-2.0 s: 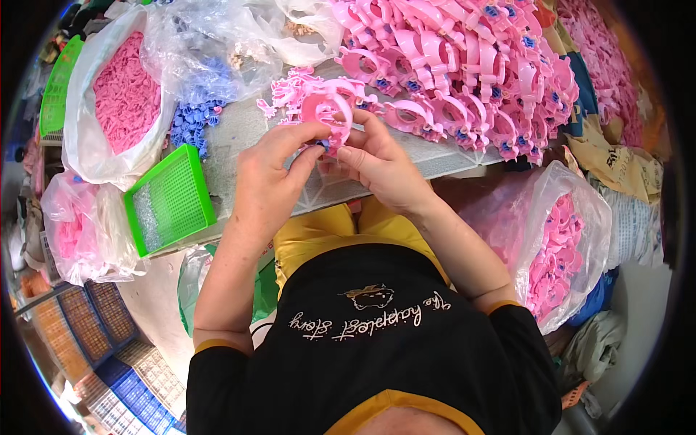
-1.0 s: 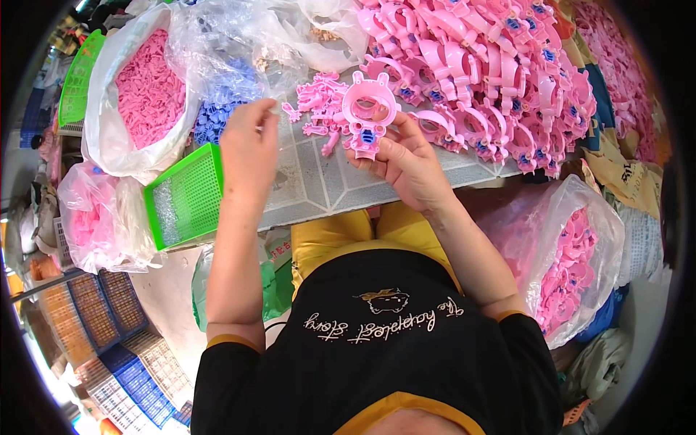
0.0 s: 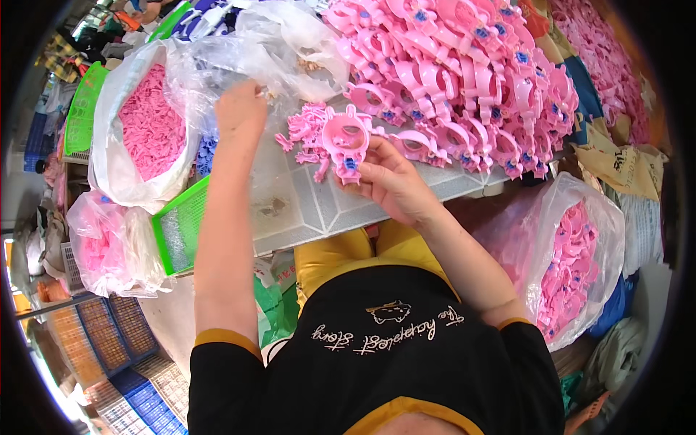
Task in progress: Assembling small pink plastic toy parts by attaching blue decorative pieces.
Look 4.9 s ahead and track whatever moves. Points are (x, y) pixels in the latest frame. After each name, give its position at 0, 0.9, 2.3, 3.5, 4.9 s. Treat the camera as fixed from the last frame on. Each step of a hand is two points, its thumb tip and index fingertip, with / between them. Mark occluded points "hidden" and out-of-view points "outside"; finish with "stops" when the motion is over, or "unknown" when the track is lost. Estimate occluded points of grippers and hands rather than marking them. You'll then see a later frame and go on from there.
pink rabbit-shaped toy shell: (347, 142) (348, 141) (345, 147) (348, 157) (345, 167)
tiny beige peg: (262, 91) (339, 157) hidden hidden hidden
tiny beige peg: hidden hidden (307, 73) (355, 155) hidden
left hand: (258, 93)/(257, 89) (334, 164)/(333, 151) (304, 82)/(309, 66) (339, 162)/(347, 152) (230, 153)/(229, 151)
right hand: (361, 166)/(352, 143) (360, 167)/(352, 143) (360, 168)/(352, 148) (371, 152)/(342, 150) (348, 184)/(346, 167)

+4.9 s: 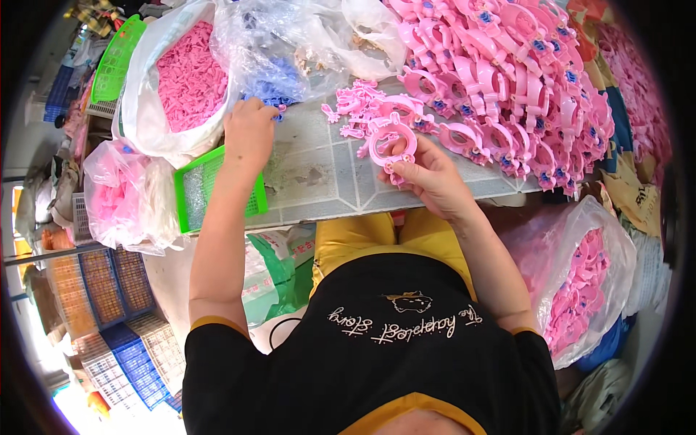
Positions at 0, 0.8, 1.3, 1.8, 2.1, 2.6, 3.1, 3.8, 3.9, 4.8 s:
pink rabbit-shaped toy shell: (393, 149) (408, 156) (383, 202) (380, 202) (381, 202) (377, 202) (376, 193) (408, 164) (399, 165) (401, 176)
small blue striped piece: hidden (412, 169) hidden hidden hidden hidden hidden (425, 178) hidden hidden
small pink toy arm: hidden (326, 112) (393, 164) (393, 169) (394, 169) (392, 169) hidden hidden hidden hidden
small pink toy arm: hidden hidden hidden hidden hidden hidden hidden (380, 128) (384, 126) (408, 173)
left hand: (273, 117)/(272, 115) (318, 117)/(324, 107) (378, 166)/(383, 157) (380, 170)/(387, 161) (382, 170)/(387, 162) (380, 173)/(383, 164) (383, 162)/(384, 154) (379, 131)/(377, 123) (374, 133)/(376, 122) (395, 179)/(400, 171)
right hand: (393, 167)/(393, 149) (402, 177)/(408, 149) (403, 198)/(398, 185) (399, 203)/(394, 188) (398, 202)/(391, 184) (400, 204)/(393, 189) (399, 204)/(389, 183) (415, 181)/(413, 151) (410, 182)/(410, 153) (419, 197)/(407, 183)

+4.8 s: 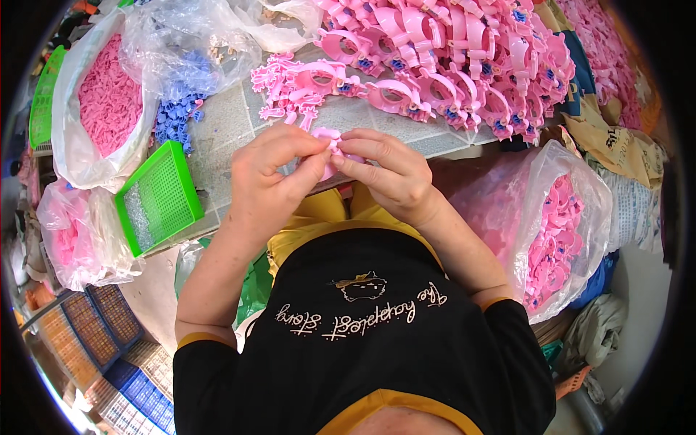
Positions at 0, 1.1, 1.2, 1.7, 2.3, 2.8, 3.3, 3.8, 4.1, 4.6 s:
pink rabbit-shaped toy shell: (326, 150) (545, 14) (546, 15) hidden hidden hidden hidden hidden hidden hidden
pink rabbit-shaped toy shell: hidden hidden hidden hidden hidden hidden hidden hidden (601, 20) (318, 139)
left hand: (320, 155)/(323, 145) (302, 158)/(303, 152) (302, 158)/(303, 152) (301, 161)/(302, 154) (320, 171)/(320, 165) (321, 172)/(324, 167) (327, 168)/(329, 163) (338, 169)/(338, 162) (286, 156)/(284, 150) (181, 145)/(182, 142)
right hand: (353, 170)/(334, 157) (557, 26)/(564, 19) (557, 25)/(563, 20) (593, 78)/(595, 77) (565, 81)/(570, 83) unknown

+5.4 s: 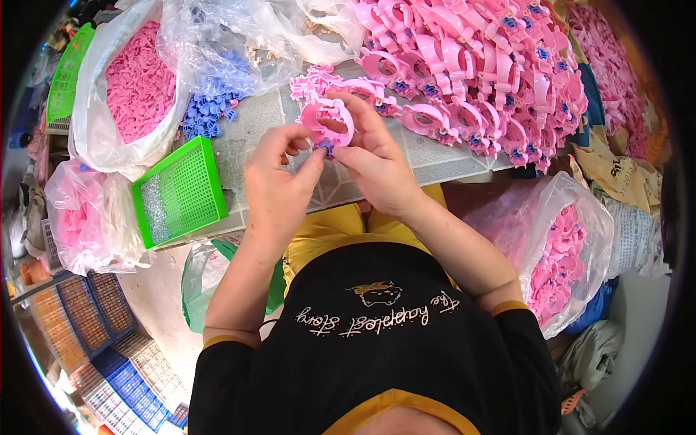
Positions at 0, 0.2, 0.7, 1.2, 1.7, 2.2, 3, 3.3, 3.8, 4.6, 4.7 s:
pink rabbit-shaped toy shell: (328, 125) (330, 127) (386, 129) (354, 134) (348, 123) (352, 120) (359, 121) (357, 119) (356, 119) (341, 126) (342, 126)
small blue striped piece: (325, 147) (328, 149) (382, 153) (361, 156) (353, 144) (357, 142) (356, 146) (357, 142) (356, 142) (347, 146) (347, 146)
tiny beige peg: hidden hidden hidden hidden hidden (323, 116) (339, 128) (345, 133) (351, 135) hidden hidden
white plastic bag of beige pegs: (321, 27) (321, 27) (321, 27) (321, 27) (321, 27) (321, 27) (321, 27) (321, 27) (321, 27) outside (297, 3)
left hand: (319, 152)/(311, 137) (325, 148)/(301, 122) (281, 114)/(274, 97) (281, 102)/(281, 93) (252, 56)/(246, 56) (323, 124)/(322, 108) (350, 139)/(342, 135) (339, 139)/(339, 127) (339, 145)/(347, 134) (306, 28)/(297, 18) (305, 31)/(294, 19)
right hand: (337, 151)/(330, 92) (343, 155)/(335, 94) (398, 151)/(394, 103) (372, 154)/(366, 130) (368, 135)/(356, 120) (374, 132)/(358, 117) (366, 146)/(363, 120) (369, 144)/(364, 119) (366, 147)/(364, 121) (357, 147)/(350, 124) (356, 147)/(350, 126)

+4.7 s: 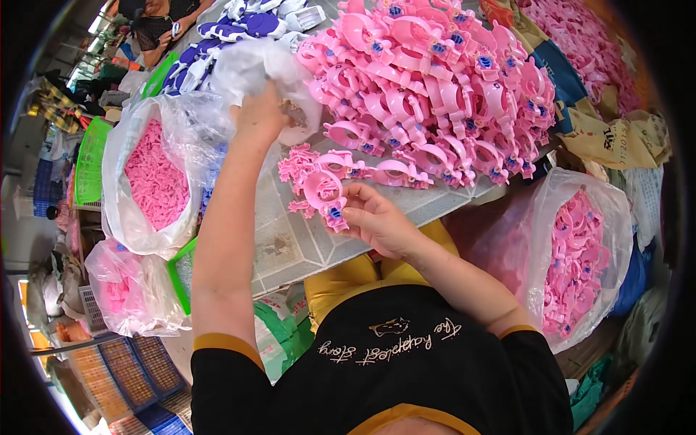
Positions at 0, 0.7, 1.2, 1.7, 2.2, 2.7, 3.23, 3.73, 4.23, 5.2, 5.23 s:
pink rabbit-shaped toy shell: (326, 196) (321, 200) (321, 199) (325, 197) (325, 195) (326, 192) (336, 201) (341, 209) (337, 200) (346, 227) (345, 235)
tiny beige peg: hidden hidden hidden hidden hidden (308, 159) (340, 197) (342, 200) (354, 206) hidden hidden
white plastic bag of beige pegs: (268, 87) (266, 94) (266, 93) (271, 91) (273, 118) stops
left hand: (282, 111)/(270, 102) (299, 107)/(299, 94) (301, 108)/(306, 94) (290, 134)/(291, 110) (296, 124)/(296, 119) (296, 165)/(298, 153) (326, 208)/(332, 198) (323, 211)/(336, 198) (266, 205)/(264, 186) (300, 218)/(299, 207) (306, 221)/(305, 209)
right hand: (342, 212)/(334, 193) (340, 214)/(332, 195) (341, 214)/(332, 196) (342, 214)/(333, 196) (342, 209)/(334, 192) (349, 195)/(333, 187) (357, 190)/(331, 195) (361, 191)/(334, 199) (352, 207)/(336, 196) (360, 229)/(352, 212) (360, 231)/(351, 217)

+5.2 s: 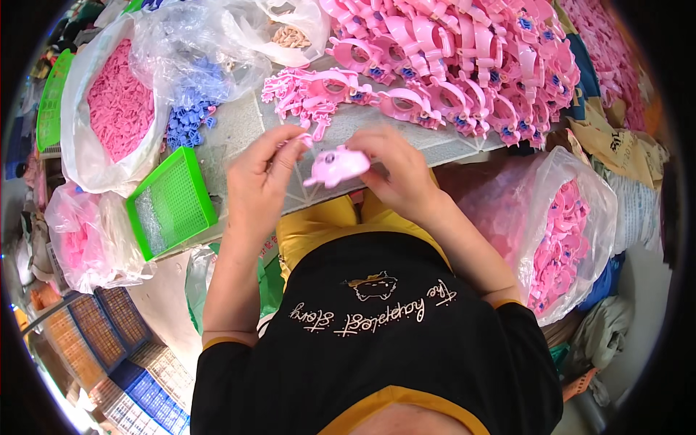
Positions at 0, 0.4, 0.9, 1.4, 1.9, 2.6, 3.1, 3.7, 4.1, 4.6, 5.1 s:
pink rabbit-shaped toy shell: (339, 166) (334, 199) (333, 201) (326, 176) (345, 145) (346, 169) (345, 169) (342, 165) (343, 168) (344, 157) outside
small pink toy arm: (306, 138) (333, 154) (335, 156) hidden hidden hidden hidden hidden hidden hidden hidden
small pink toy arm: hidden hidden hidden hidden (290, 127) (347, 156) (348, 157) (345, 153) (346, 156) hidden hidden
left hand: (294, 145)/(294, 131) (323, 165)/(323, 150) (323, 166)/(326, 151) (316, 150)/(320, 140) (293, 135)/(288, 127) (337, 164)/(338, 149) (334, 163)/(338, 148) (330, 164)/(335, 150) (331, 164)/(334, 151) (328, 158)/(334, 138) (313, 161)/(314, 154)
right hand: (356, 164)/(351, 146) (357, 187)/(348, 179) (353, 191)/(345, 181) (356, 177)/(341, 162) (368, 162)/(355, 130) (366, 187)/(348, 171) (367, 188)/(347, 170) (369, 185)/(350, 167) (368, 186)/(349, 169) (367, 176)/(350, 159) (560, 18)/(578, 9)

